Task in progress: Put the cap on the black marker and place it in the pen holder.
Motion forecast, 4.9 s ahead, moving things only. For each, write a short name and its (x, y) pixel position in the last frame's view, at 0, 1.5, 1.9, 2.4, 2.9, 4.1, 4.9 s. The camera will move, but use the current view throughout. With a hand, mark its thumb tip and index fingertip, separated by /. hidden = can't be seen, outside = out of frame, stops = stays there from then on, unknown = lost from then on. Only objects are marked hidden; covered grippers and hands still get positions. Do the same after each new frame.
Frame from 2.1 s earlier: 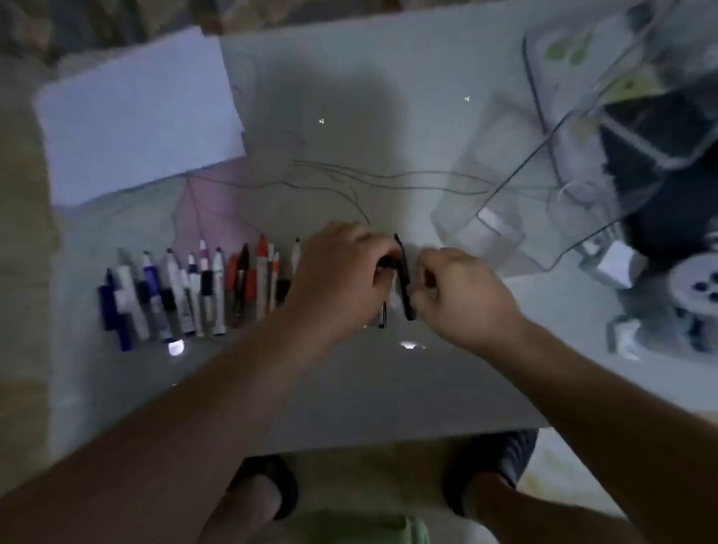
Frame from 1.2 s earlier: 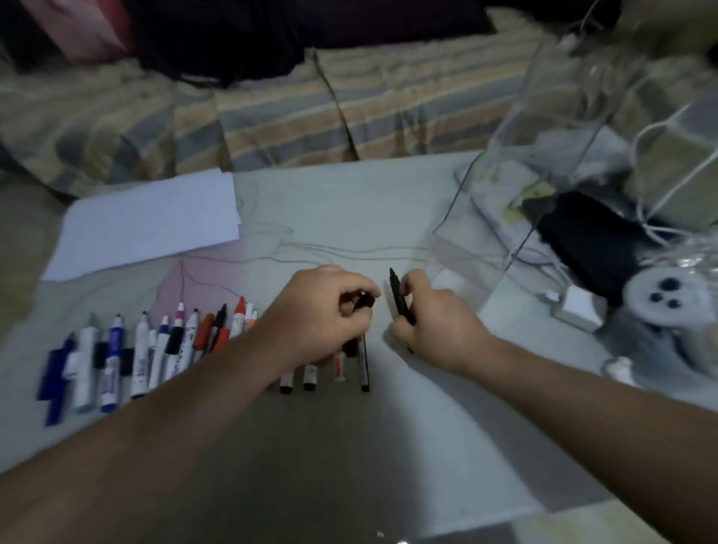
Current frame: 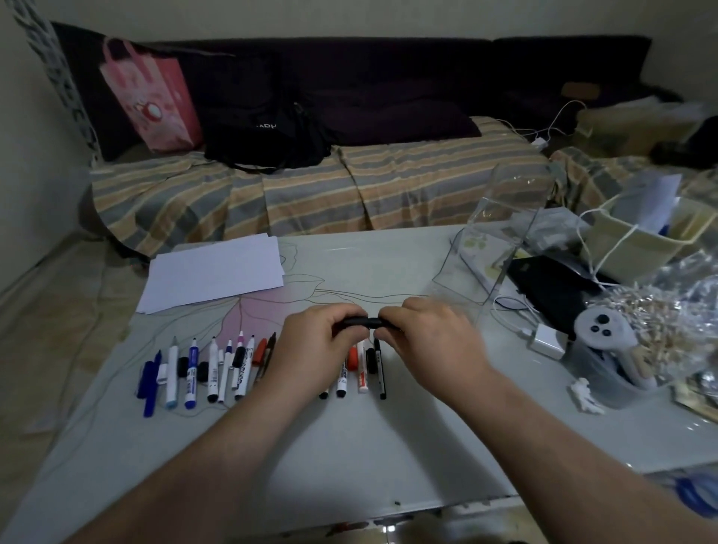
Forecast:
thick black marker: (379, 323) (458, 312) stops
black marker cap: (352, 322) (443, 294) stops
thin black marker: (380, 368) (380, 368) (382, 354) (416, 365) (423, 368) (406, 331) (469, 270)
black pen cap: (371, 361) (371, 361) (371, 361) (381, 367) (390, 373) (393, 330) (460, 252)
left hand: (363, 327)/(370, 316) (349, 343)/(379, 340) (361, 340)/(370, 335) (377, 368)/(374, 354) (388, 374)/(394, 361) (387, 333)/(399, 319) (410, 315)/(415, 298)
right hand: (375, 329)/(390, 330) (475, 285)/(458, 273) (386, 380)/(379, 379) (432, 382)/(429, 369) (434, 385)/(435, 372) (404, 334)/(406, 332) (461, 273)/(464, 274)

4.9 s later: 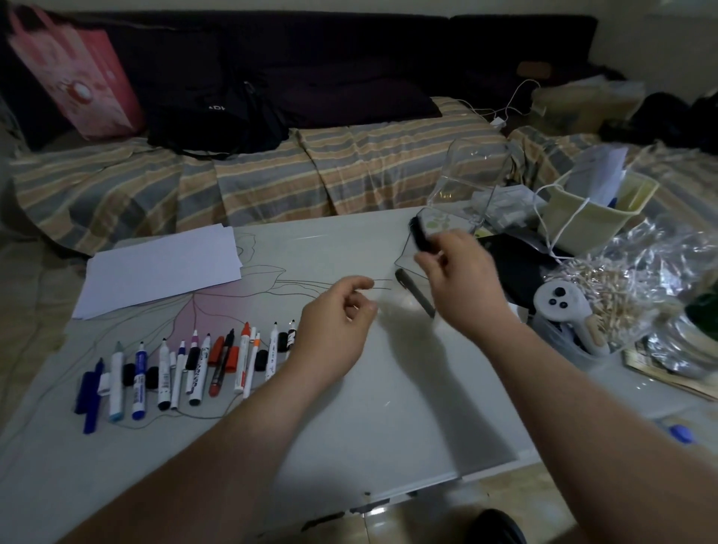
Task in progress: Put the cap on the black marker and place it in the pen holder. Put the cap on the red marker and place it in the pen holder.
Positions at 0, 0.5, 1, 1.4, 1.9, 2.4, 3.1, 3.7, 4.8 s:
thin black marker: (430, 251) (431, 246) (416, 308) stops
black pen cap: (418, 232) (422, 221) (406, 279) stops
white marker with red tip: (327, 329) (327, 329) (327, 329) (327, 329) (346, 341) (379, 340) (359, 317) (348, 308) (424, 306)
red marker cap: hidden hidden hidden (317, 349) (318, 350) (342, 361) (329, 314) (345, 305) (415, 278)
left hand: (372, 301)/(375, 283) (380, 349)/(392, 345) (376, 350)/(388, 347) (290, 332)/(321, 321) (314, 339)/(320, 325) (332, 355)/(347, 346) (329, 316)/(332, 312) (343, 302)/(337, 312) (375, 356)/(381, 347)
right hand: (421, 254)/(425, 255) (430, 245)/(429, 196) (441, 284)/(411, 278) (372, 321)/(359, 316) (353, 358)/(360, 354) (391, 348)/(397, 340) (361, 318)/(367, 312) (350, 308)/(359, 305) (425, 273)/(415, 274)

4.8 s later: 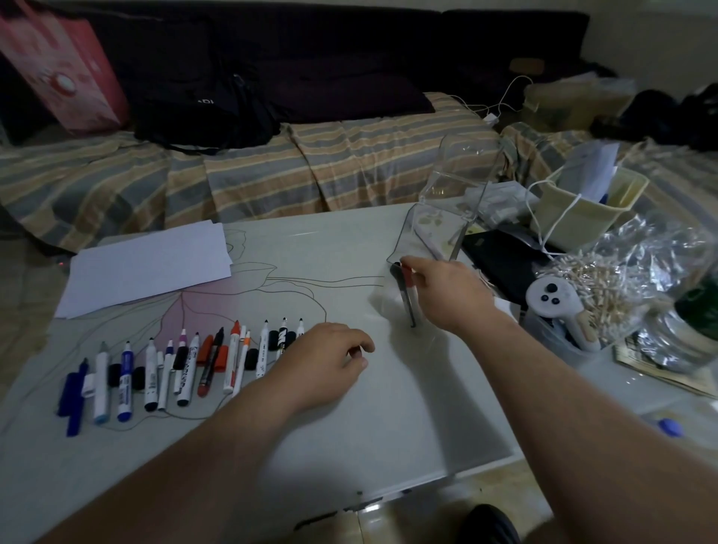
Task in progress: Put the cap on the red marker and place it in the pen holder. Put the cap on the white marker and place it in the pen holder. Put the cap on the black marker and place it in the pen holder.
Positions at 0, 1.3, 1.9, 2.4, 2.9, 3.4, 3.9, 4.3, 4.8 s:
white marker with black tip: (300, 330) (362, 329) (360, 317) (352, 307) (342, 311) (340, 317) (421, 239) (420, 274) (415, 287)
black marker cap: (291, 339) (307, 328) (326, 320) (313, 314) (319, 310) (330, 316) (410, 212) (411, 252) (408, 264)
left hand: (366, 354)/(373, 345) (305, 339)/(310, 325) (326, 327)/(334, 315) (310, 325)/(322, 312) (319, 314)/(328, 308) (329, 313)/(324, 323) (371, 300)/(374, 298) (369, 331)/(381, 321) (299, 309)/(315, 307)
right hand: (418, 269)/(407, 270) (368, 354)/(369, 337) (364, 317)/(369, 312) (355, 309)/(359, 306) (347, 312)/(355, 314) (345, 321)/(353, 322) (411, 235)/(414, 226) (420, 263)/(404, 243) (380, 286)/(365, 275)

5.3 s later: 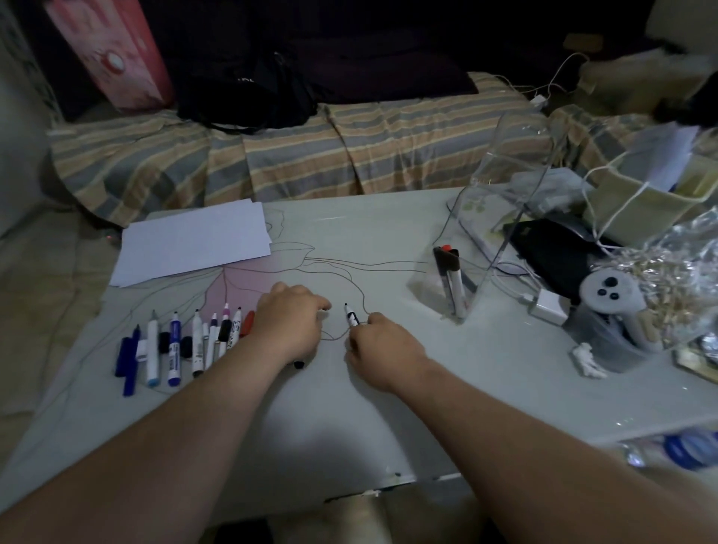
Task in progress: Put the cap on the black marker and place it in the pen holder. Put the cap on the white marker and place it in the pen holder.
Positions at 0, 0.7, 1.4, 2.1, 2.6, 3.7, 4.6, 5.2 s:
white marker with black label: (353, 323) (402, 303) (386, 309) (392, 286) (411, 268) (459, 286) hidden hidden
black marker cap: hidden (342, 298) (353, 305) (378, 288) (387, 258) (449, 258) hidden hidden
slim white marker: (320, 323) (320, 323) (320, 323) (320, 323) (320, 323) (320, 323) (361, 313) (413, 320)
black marker cap: (294, 335) (294, 335) (294, 335) (294, 335) (294, 335) (294, 335) (298, 329) (345, 331)
left hand: (315, 316)/(330, 303) (348, 304)/(347, 292) (355, 311)/(362, 301) (370, 285)/(362, 296) (401, 270)/(386, 280) (399, 323)/(408, 314) (305, 337)/(300, 327) (342, 341)/(351, 334)
right hand: (352, 349)/(358, 345) (395, 302)/(397, 302) (379, 311)/(380, 307) (382, 290)/(382, 290) (395, 278)/(392, 269) (478, 251)/(470, 203) (344, 341)/(356, 331) (420, 338)/(416, 321)

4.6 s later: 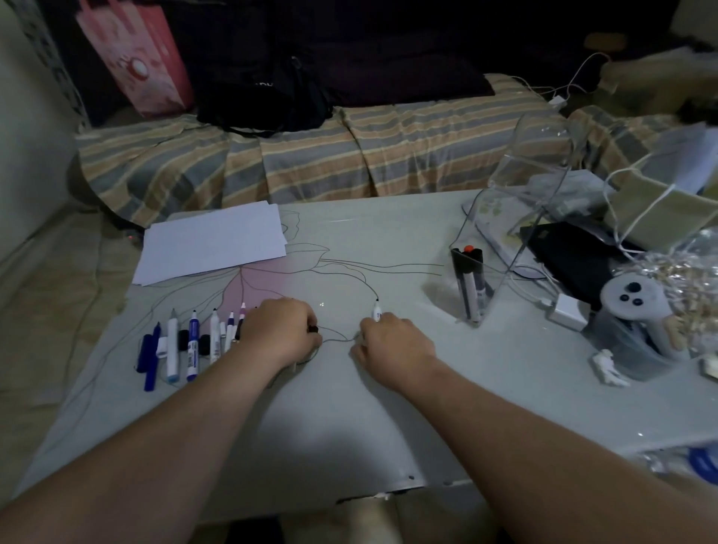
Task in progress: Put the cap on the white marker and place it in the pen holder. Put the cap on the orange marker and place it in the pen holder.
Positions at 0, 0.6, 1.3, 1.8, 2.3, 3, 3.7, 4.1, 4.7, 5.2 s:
slim white marker: (377, 314) (424, 321) (422, 316) (398, 309) (392, 302) (413, 272) (489, 287) hidden hidden hidden
black marker cap: (313, 330) (359, 332) (361, 323) (364, 307) (381, 302) (398, 255) (489, 263) (487, 270) stops
white marker with orange band: (318, 340) (318, 340) (318, 340) (318, 340) (318, 340) (318, 340) (318, 340) (318, 340) (295, 325) (357, 333)
small white cap: hidden hidden hidden hidden hidden hidden (299, 310) (299, 310) (299, 310) (314, 323)
left hand: (320, 337)/(314, 327) (357, 343)/(365, 335) (371, 326)/(359, 322) (363, 308)/(372, 317) (382, 304)/(384, 305) (408, 256)/(400, 250) (425, 315)/(440, 308) (326, 287)/(338, 289) (286, 318)/(293, 306) (304, 314)/(308, 312)
right hand: (358, 342)/(370, 332) (434, 341)/(430, 324) (433, 336)/(421, 313) (396, 311)/(402, 312) (394, 304)/(402, 306) (415, 277)/(398, 244) (501, 270)/(478, 257) (424, 280)/(405, 262) (294, 350)/(294, 343) (382, 340)/(380, 338)

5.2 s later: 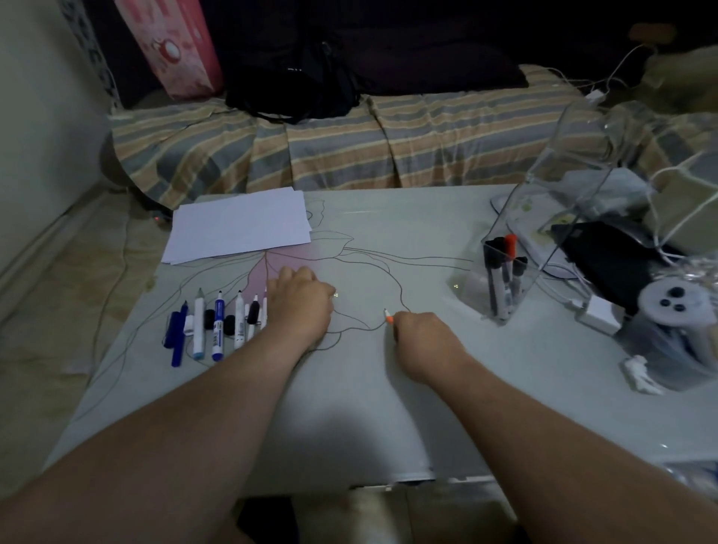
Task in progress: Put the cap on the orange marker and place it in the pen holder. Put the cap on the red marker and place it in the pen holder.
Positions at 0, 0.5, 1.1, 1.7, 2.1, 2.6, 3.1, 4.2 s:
white marker with orange band: (390, 321) (411, 347) (447, 310) (448, 310) (474, 288) (600, 213) (575, 243) hidden
small white cap: (338, 310) (352, 323) (385, 304) (408, 304) (476, 254) (572, 183) (543, 228) hidden
white marker with red tip: (327, 307) (327, 307) (327, 307) (327, 307) (327, 307) (327, 307) (327, 307) (310, 313)
left hand: (328, 301)/(331, 299) (353, 328)/(352, 315) (383, 302)/(390, 304) (407, 298)/(406, 305) (417, 282)/(412, 303) (468, 268)/(470, 263) (471, 295)/(475, 294) (284, 311)/(310, 306)
right hand: (406, 331)/(404, 329) (426, 355)/(419, 346) (423, 307)/(437, 315) (417, 306)/(430, 311) (421, 291)/(427, 302) (561, 205)/(563, 194) (535, 245)/(534, 225) (312, 357)/(317, 340)

